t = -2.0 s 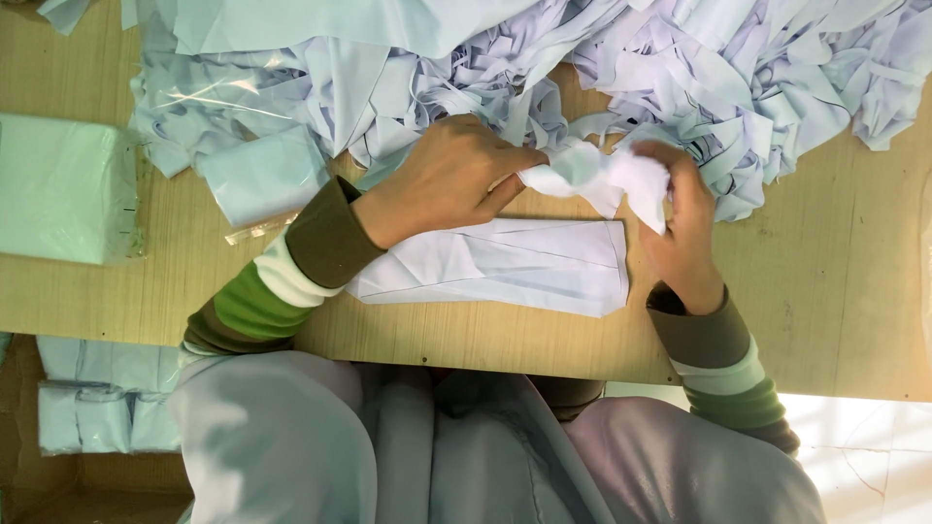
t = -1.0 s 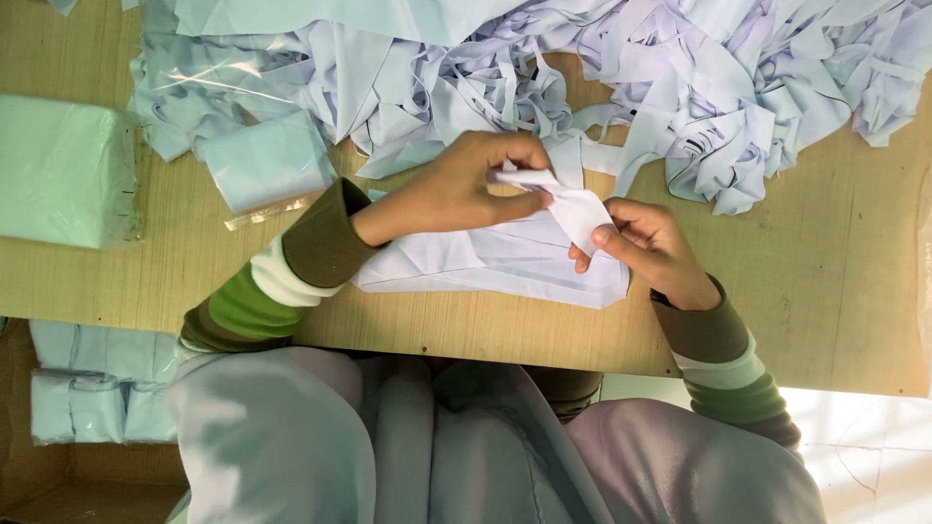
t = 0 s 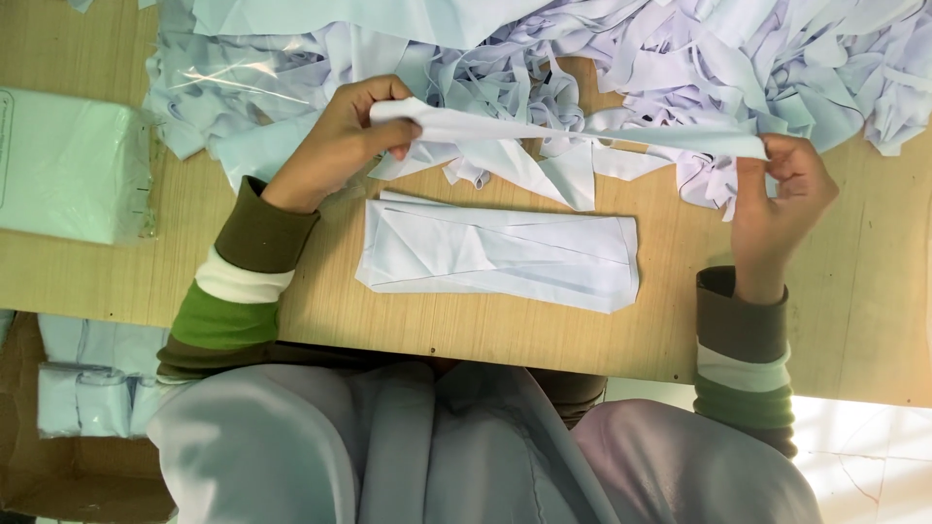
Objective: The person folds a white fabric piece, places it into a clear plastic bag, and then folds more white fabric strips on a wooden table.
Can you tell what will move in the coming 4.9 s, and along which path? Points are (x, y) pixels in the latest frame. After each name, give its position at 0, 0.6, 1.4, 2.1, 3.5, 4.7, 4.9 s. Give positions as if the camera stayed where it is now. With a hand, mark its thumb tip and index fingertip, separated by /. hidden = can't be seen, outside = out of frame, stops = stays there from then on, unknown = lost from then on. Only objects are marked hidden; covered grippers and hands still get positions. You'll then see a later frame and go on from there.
long white fabric strip: (561, 134) (617, 165) (454, 248) (466, 267) (577, 216) (567, 101) (543, 137)
left hand: (418, 127)/(411, 126) (412, 171)/(410, 151) (414, 231)/(444, 227) (329, 220)/(334, 193) (389, 152)/(378, 148) (340, 92)/(367, 107) (361, 88)/(388, 110)
right hand: (742, 156)/(742, 151) (799, 144)/(783, 174) (552, 239)/(569, 171) (608, 295)/(630, 288) (778, 144)/(798, 137) (802, 105)/(783, 97) (687, 128)/(676, 123)

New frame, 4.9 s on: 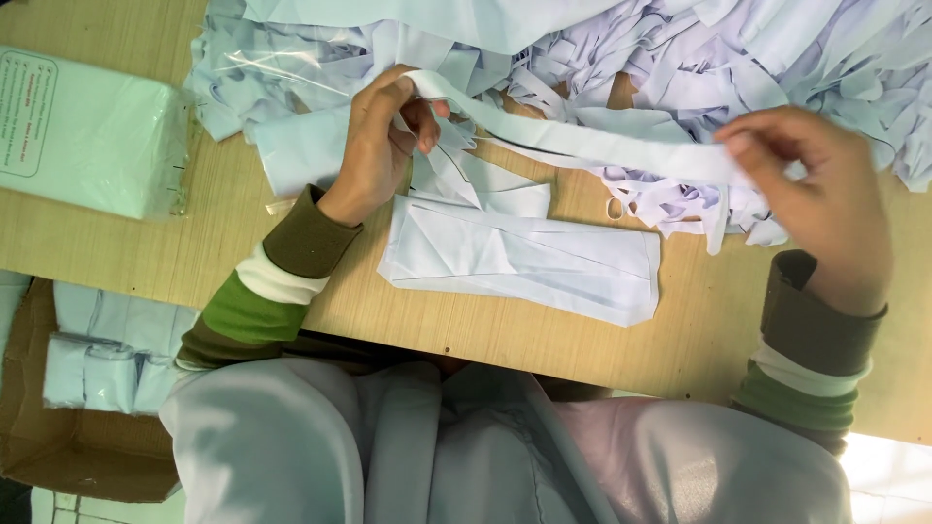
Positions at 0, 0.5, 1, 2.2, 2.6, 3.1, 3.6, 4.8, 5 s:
long white fabric strip: (582, 143) (526, 251) (603, 215) (541, 244) (552, 251) stops
left hand: (408, 81)/(432, 105) (526, 259)/(528, 278) (450, 181)/(436, 191) (428, 231)/(409, 228) (421, 228)/(398, 222) (405, 226)/(400, 216) (412, 230)/(402, 207) (406, 224)/(389, 217) (415, 229)/(389, 216)
right hand: (727, 144)/(716, 139) (548, 259)/(531, 238) (859, 247)/(872, 260) (685, 272)/(718, 308) (695, 283)/(724, 315) (690, 281)/(722, 311) (707, 286)/(737, 317) (714, 271)/(759, 305) (705, 283)/(760, 310)

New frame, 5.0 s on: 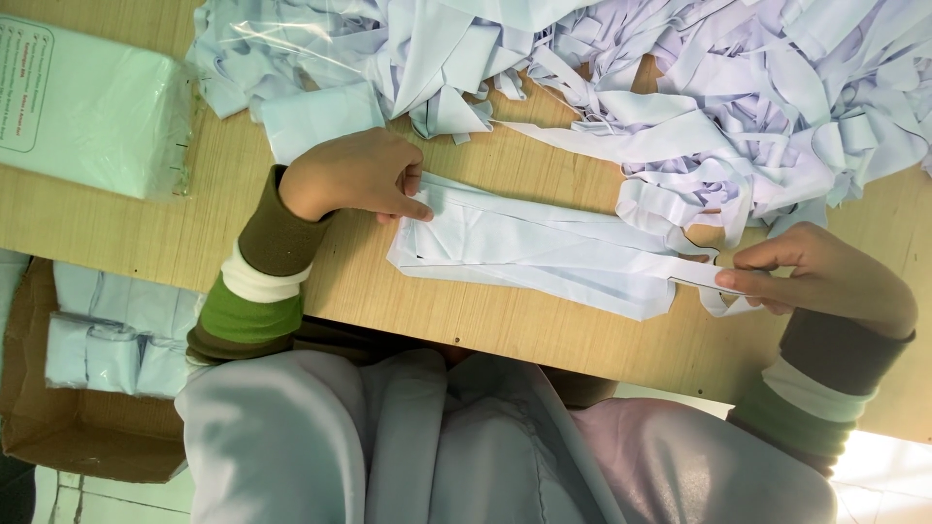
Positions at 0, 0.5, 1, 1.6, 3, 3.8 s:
long white fabric strip: (568, 245) (577, 244) (610, 259) (667, 262) (569, 235) (549, 231)
left hand: (424, 218)/(397, 203) (537, 264)/(536, 241) (615, 279)/(636, 238) (565, 285)/(570, 281) (496, 177)/(497, 196) (439, 226)/(487, 116)
right hand: (721, 280)/(777, 309) (623, 230)/(664, 279) (619, 261)/(627, 243) (889, 233)/(884, 187) (643, 260)/(648, 250) (637, 259)/(622, 257)

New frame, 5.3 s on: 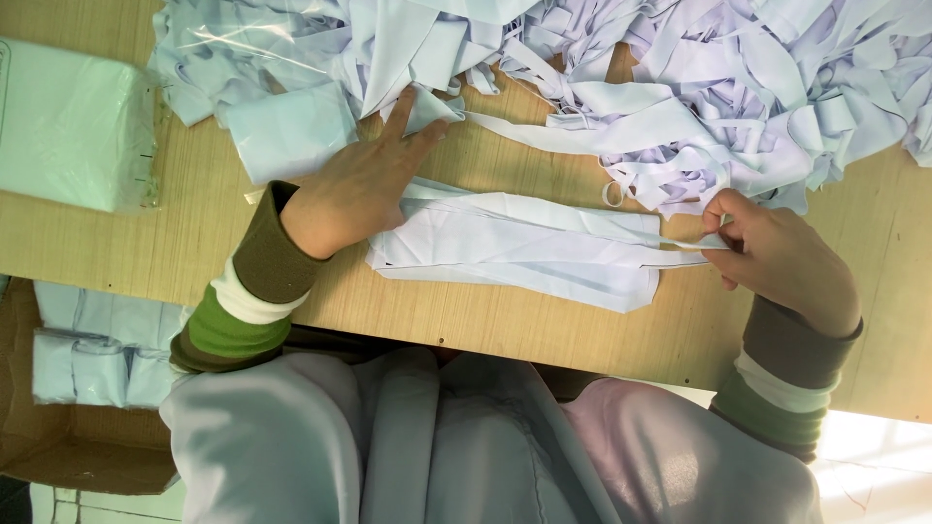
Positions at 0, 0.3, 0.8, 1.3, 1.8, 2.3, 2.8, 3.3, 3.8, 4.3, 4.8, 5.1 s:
long white fabric strip: (546, 227) (546, 229) (513, 234) (501, 236) (492, 238) (496, 230) (488, 232) (503, 229) (513, 231) (512, 231) (503, 243) (496, 235)
left hand: (376, 196)/(446, 124) (387, 201)/(441, 167) (334, 208)/(368, 184) (328, 195)/(344, 201) (292, 216)/(340, 178) (270, 193)/(260, 209) (255, 198)/(297, 202) (303, 214)/(295, 176) (358, 221)/(370, 199) (347, 210)/(349, 200) (353, 222)/(352, 234) (331, 200)/(325, 196)
right hand: (718, 252)/(719, 237) (684, 276)/(689, 279) (684, 264)/(690, 292) (692, 281)/(723, 305) (682, 262)/(684, 271) (667, 259)/(668, 266) (662, 267)/(677, 270) (665, 260)/(677, 261) (665, 262)/(669, 260) (665, 259)/(663, 259) (659, 254)/(654, 257) (646, 253)/(649, 253)

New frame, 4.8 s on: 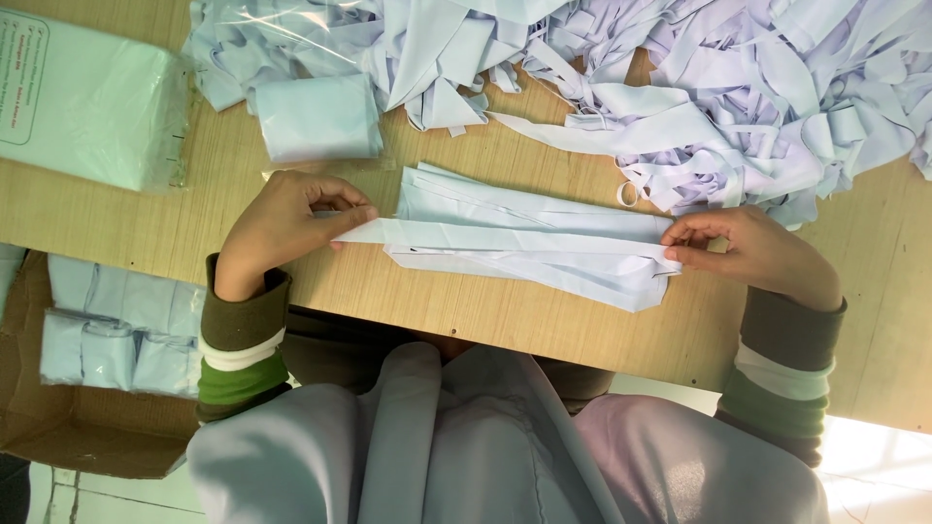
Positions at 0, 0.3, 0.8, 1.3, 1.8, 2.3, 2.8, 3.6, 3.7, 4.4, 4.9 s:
long white fabric strip: (517, 239) (511, 231) (509, 230) (511, 232) (499, 239) (470, 225) (469, 238) (514, 214) (514, 212) (513, 227) (503, 228)
left hand: (374, 212)/(372, 224) (354, 190)/(348, 186) (352, 199)/(350, 174) (375, 219)/(381, 184) (470, 202)/(488, 187) (446, 200)/(481, 201) (444, 197)/(480, 198) (438, 215)/(436, 211) (430, 210)/(438, 211) (411, 223)/(412, 216) (403, 207)/(424, 189)
right hand: (668, 257)/(663, 260) (655, 255)/(658, 256) (653, 251)/(663, 252) (647, 240)/(655, 234) (545, 305)/(541, 284) (437, 292)/(408, 277) (486, 272)/(480, 265) (596, 233)/(598, 223) (596, 229)/(596, 217) (617, 234)/(604, 209) (599, 249)/(609, 228)

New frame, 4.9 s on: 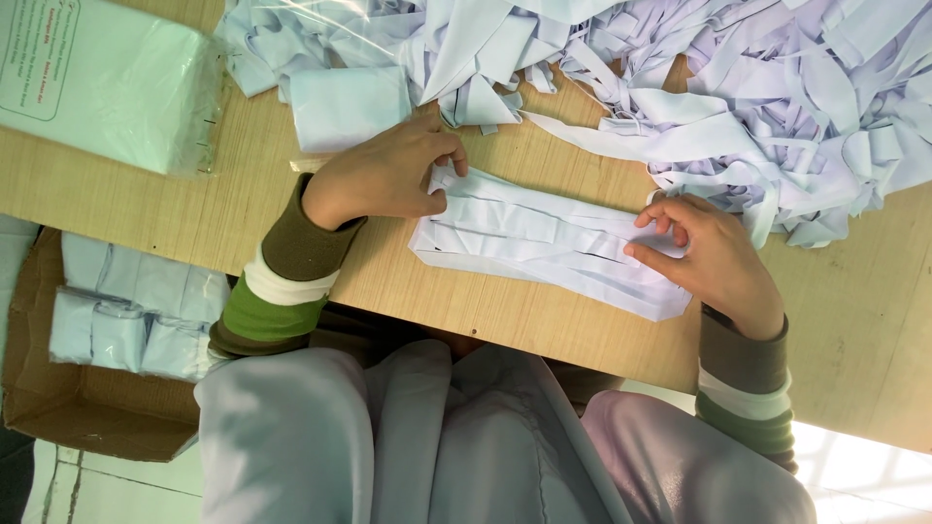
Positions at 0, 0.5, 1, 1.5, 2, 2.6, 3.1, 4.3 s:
long white fabric strip: (539, 226) (547, 231) (556, 242) stops
tapered white fabric strip: hidden hidden (503, 107) (525, 119) (577, 151) (568, 160) (590, 144) (603, 235)
left hand: (436, 199)/(458, 182) (469, 215)/(467, 202) (475, 113)/(490, 111) (519, 93)/(516, 93) (535, 164)/(552, 147) (544, 148)/(492, 164) (510, 123)/(444, 123) (450, 210)/(437, 201)
right hand: (630, 252)/(642, 232) (623, 262)/(623, 248) (578, 162)/(571, 131) (548, 141)/(526, 156) (632, 116)/(612, 161) (624, 156)/(610, 149) (729, 170)/(718, 185) (846, 283)/(855, 277)

